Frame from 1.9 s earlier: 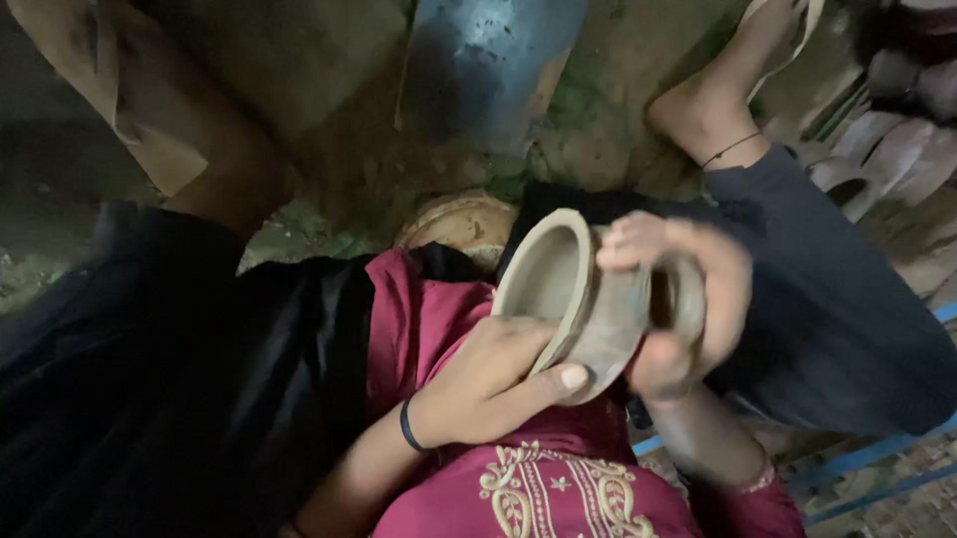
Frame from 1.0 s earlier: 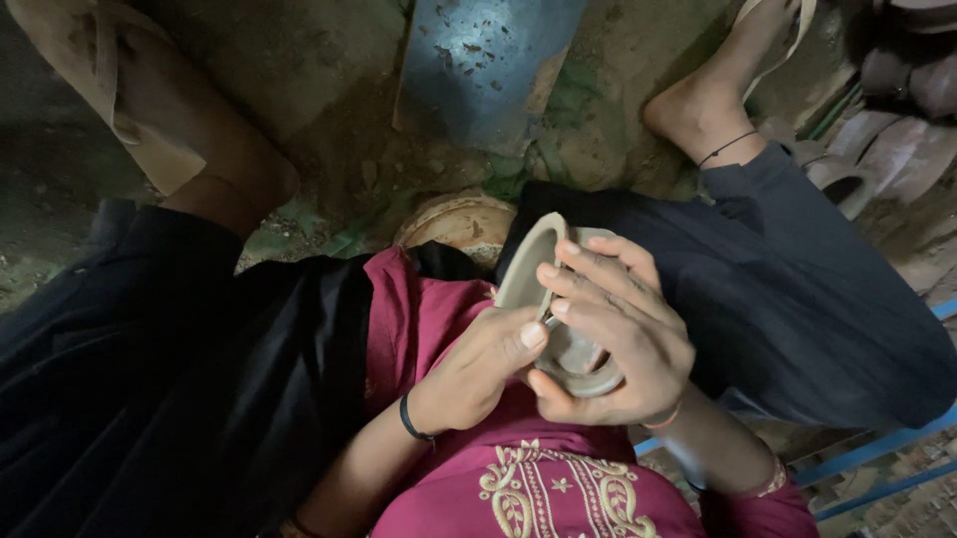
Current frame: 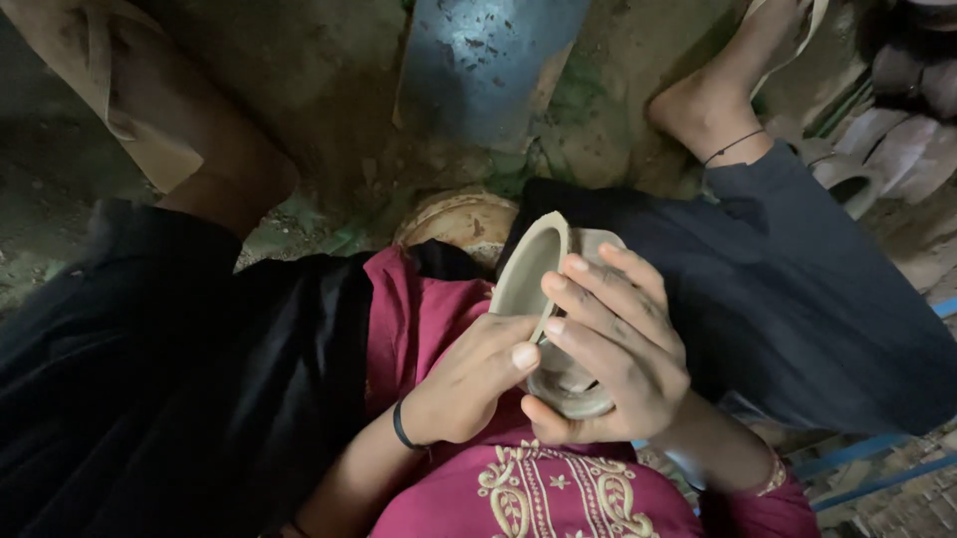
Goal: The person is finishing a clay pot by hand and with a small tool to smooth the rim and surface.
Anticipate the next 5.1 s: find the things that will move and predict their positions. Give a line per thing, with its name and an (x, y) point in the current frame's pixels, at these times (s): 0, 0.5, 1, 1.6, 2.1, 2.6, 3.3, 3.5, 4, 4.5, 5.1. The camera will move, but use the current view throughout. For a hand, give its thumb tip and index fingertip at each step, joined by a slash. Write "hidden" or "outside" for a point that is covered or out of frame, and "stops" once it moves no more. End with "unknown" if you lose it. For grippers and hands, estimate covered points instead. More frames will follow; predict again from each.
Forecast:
grey clay pot: (559, 299) (560, 299) (558, 300) (558, 315) (566, 307) (549, 295) (551, 299) (555, 301) (546, 307) (533, 295) (522, 281)
small metal ring tool: (571, 378) (575, 373) (573, 370) (643, 371) (668, 262) (574, 367) (574, 365) (580, 366) (616, 360) (577, 346) (557, 323)
left hand: (531, 345)/(565, 357) (532, 335)/(577, 338) (527, 331)/(568, 349) (497, 331)/(569, 341) (577, 395)/(558, 379) (520, 333)/(556, 365) (516, 331)/(515, 382) (523, 331)/(510, 380) (507, 395)/(540, 369) (484, 358)/(565, 314) (465, 318)/(559, 265)
right hand: (523, 394)/(562, 319) (525, 379)/(558, 313) (520, 373)/(558, 303) (613, 399)/(623, 288) (705, 290)/(644, 214) (521, 389)/(551, 306) (517, 385)/(552, 297) (525, 370)/(557, 299) (570, 375)/(592, 301) (535, 372)/(556, 300) (511, 358)/(546, 268)

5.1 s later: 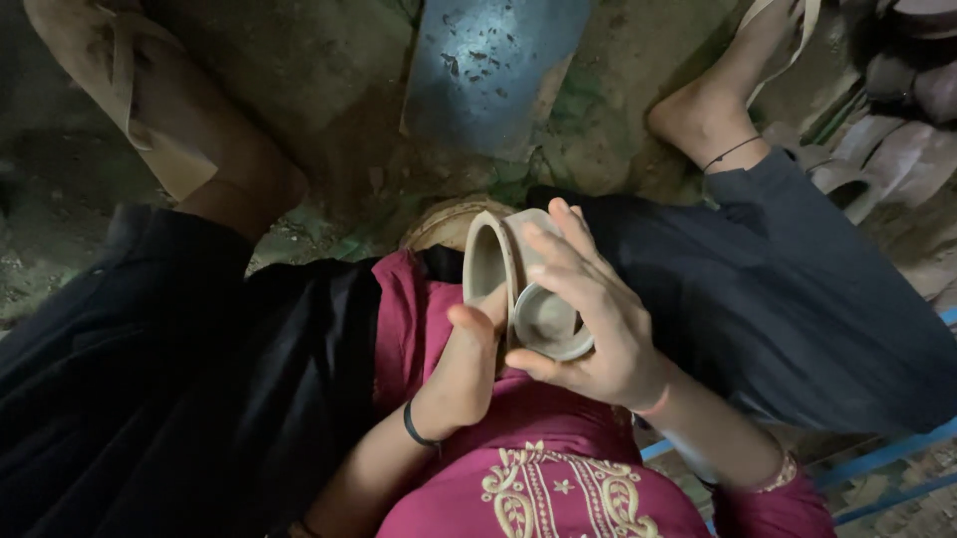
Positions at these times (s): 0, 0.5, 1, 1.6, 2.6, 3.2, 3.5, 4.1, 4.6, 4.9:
grey clay pot: (519, 281) (557, 324) (551, 312) (562, 324) (531, 290) (531, 290) (519, 283) (518, 289) (563, 309) (567, 305)
small metal ring tool: (553, 321) (586, 231) (588, 418) (614, 236) (568, 359) (561, 368) (571, 379) (579, 365) (600, 382) (572, 379)
left hand: (462, 316)/(556, 267) (540, 395)/(558, 382) (495, 294)/(574, 309) (538, 371)/(532, 385) (502, 343)/(574, 288) (491, 330)/(562, 264) (453, 292)/(540, 258) (518, 365)/(561, 310) (493, 364)/(585, 325) (523, 350)/(573, 360)
right hand: (508, 357)/(541, 267) (616, 207)/(554, 210) (547, 459)/(551, 336) (627, 223)/(591, 206) (520, 378)/(574, 309) (512, 385)/(569, 322) (529, 376)/(576, 309) (538, 382)/(606, 316) (575, 443)/(604, 307) (521, 423)/(564, 320)

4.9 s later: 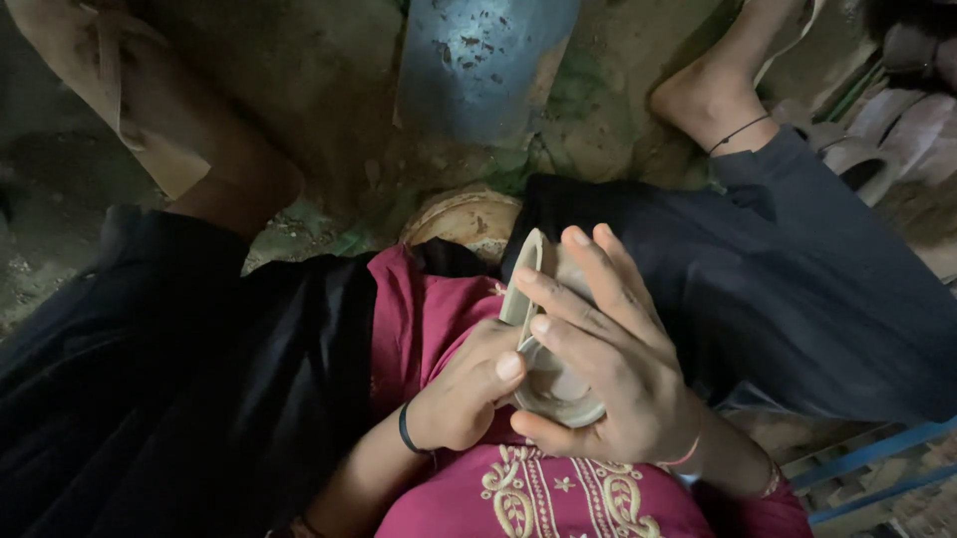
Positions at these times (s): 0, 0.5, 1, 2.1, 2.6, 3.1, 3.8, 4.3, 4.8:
grey clay pot: (556, 306) (556, 314) (555, 320) (556, 313) (553, 300) (543, 317) (532, 291) (553, 276) (570, 261)
small metal ring tool: (561, 384) (567, 371) (581, 359) (638, 327) (570, 359) (636, 360) (569, 362) (576, 189) (609, 177)
left hand: (513, 353)/(567, 360) (486, 363)/(524, 405) (493, 363)/(525, 362) (515, 360)/(572, 346) (537, 339)/(574, 337) (483, 357)/(577, 314) (504, 360)/(572, 306) (519, 289)/(530, 302) (525, 287)/(547, 290)
right hand: (511, 429)/(550, 324) (526, 432)/(552, 305) (531, 388)/(557, 306) (649, 382)/(606, 262) (523, 383)/(552, 306) (626, 418)/(612, 293) (521, 397)/(559, 315) (615, 174)/(552, 177) (651, 167)/(593, 157)

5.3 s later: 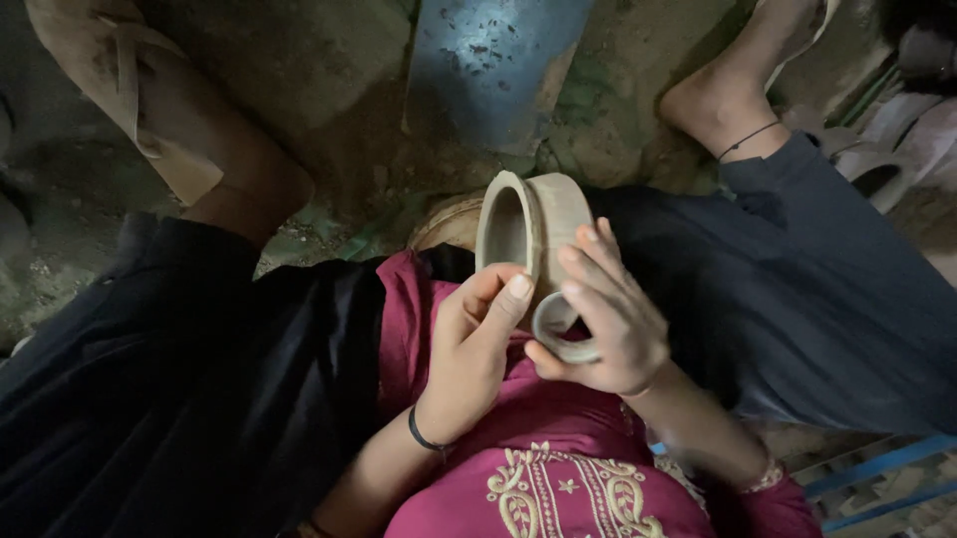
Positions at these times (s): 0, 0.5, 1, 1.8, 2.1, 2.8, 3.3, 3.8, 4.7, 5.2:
grey clay pot: (535, 247) (535, 242) (548, 250) (546, 228) (439, 165) (519, 41) (520, 47) (520, 46) (520, 63) (505, 86)
small metal ring tool: (570, 327) (566, 324) (576, 340) (576, 351) (538, 190) outside (587, 11) hidden hidden hidden
left hand: (518, 285)/(542, 281) (518, 282)/(539, 294) (446, 298)/(539, 325) (465, 233)/(540, 252) (455, 172)/(454, 161) (522, 120)/(531, 104) (565, 83)/(554, 22) (541, 117)/(543, 82) (564, 106)/(554, 40) (551, 135)/(543, 124)
right hand: (533, 340)/(579, 272) (522, 339)/(566, 272) (538, 345)/(583, 266) (555, 400)/(557, 296) (524, 227)/(519, 161) outside (628, 2)/outside (434, 121)/(428, 101) outside (431, 80)/(424, 77)

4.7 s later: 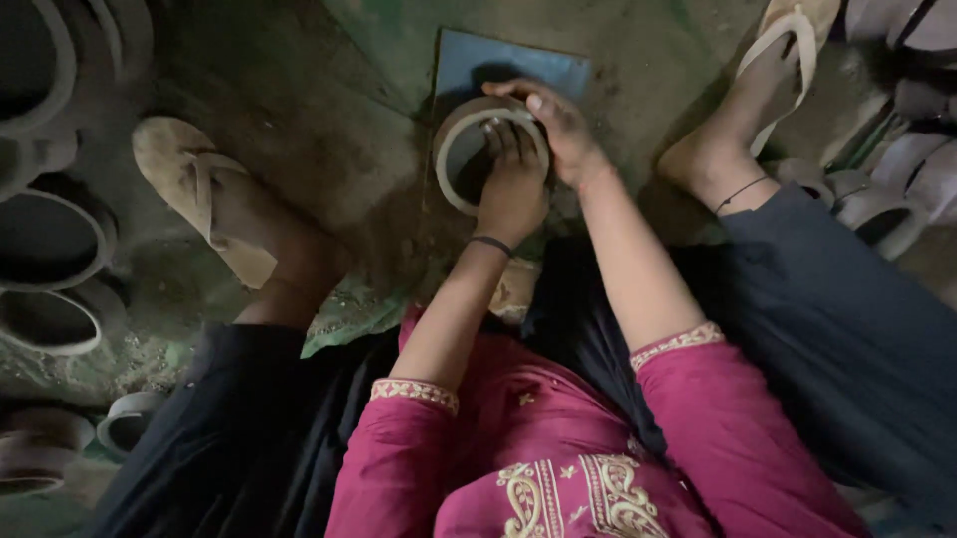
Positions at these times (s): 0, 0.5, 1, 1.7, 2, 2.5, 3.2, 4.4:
grey clay pot: (490, 152) (482, 169) (491, 142) (480, 161) (483, 163) (480, 152) (478, 152) (469, 125)
small metal ring tool: hidden hidden (549, 123) (538, 121) (533, 120) (524, 119) hidden hidden
left hand: (539, 179)/(522, 126) (534, 202)/(528, 191) (552, 143)/(507, 102) (535, 197)/(533, 160) (510, 190)/(492, 147) (534, 168)/(512, 121) (505, 164)/(496, 131) (507, 184)/(518, 161)
right hand: (534, 98)/(503, 89) (409, 182)/(407, 175) (573, 111)/(538, 92) (428, 171)/(422, 162) (412, 144)/(402, 111) (544, 102)/(511, 89) (378, 266)/(377, 248) (420, 211)/(415, 185)

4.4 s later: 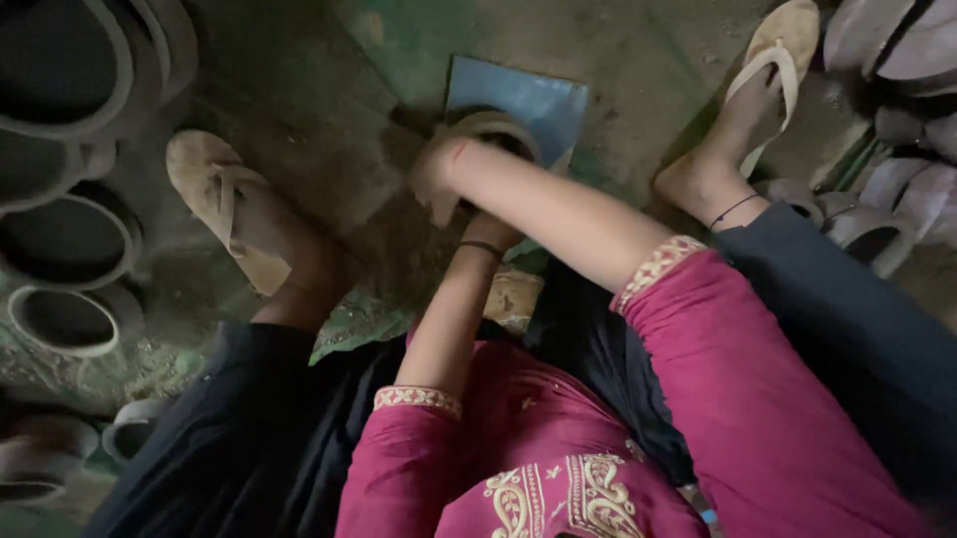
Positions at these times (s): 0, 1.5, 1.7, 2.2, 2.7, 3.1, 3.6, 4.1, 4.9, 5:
grey clay pot: (490, 146) (599, 452) (592, 459) (579, 439) (584, 451) (569, 421) (582, 444) (558, 450) (568, 442) (560, 442)
small metal ring tool: hidden (659, 415) (603, 426) (663, 374) (649, 399) (646, 401) (667, 402) (593, 403) (624, 409) (604, 405)
left hand: (524, 202)/(535, 181) (518, 438)/(560, 415) (564, 428)/(570, 364) (497, 406)/(517, 406) (536, 420)/(520, 430) (474, 376)/(534, 393) (505, 359)/(518, 404) (513, 398)/(553, 409) (519, 396)/(536, 418) (515, 404)/(542, 409)
right hand: (443, 224)/(439, 201) (645, 458)/(618, 384) (578, 468)/(550, 399) (696, 402)/(647, 336) (630, 456)/(606, 404) (617, 419)/(596, 368) (646, 448)/(621, 395) (577, 445)/(539, 406) (610, 453)/(569, 412) (589, 444)/(549, 409)

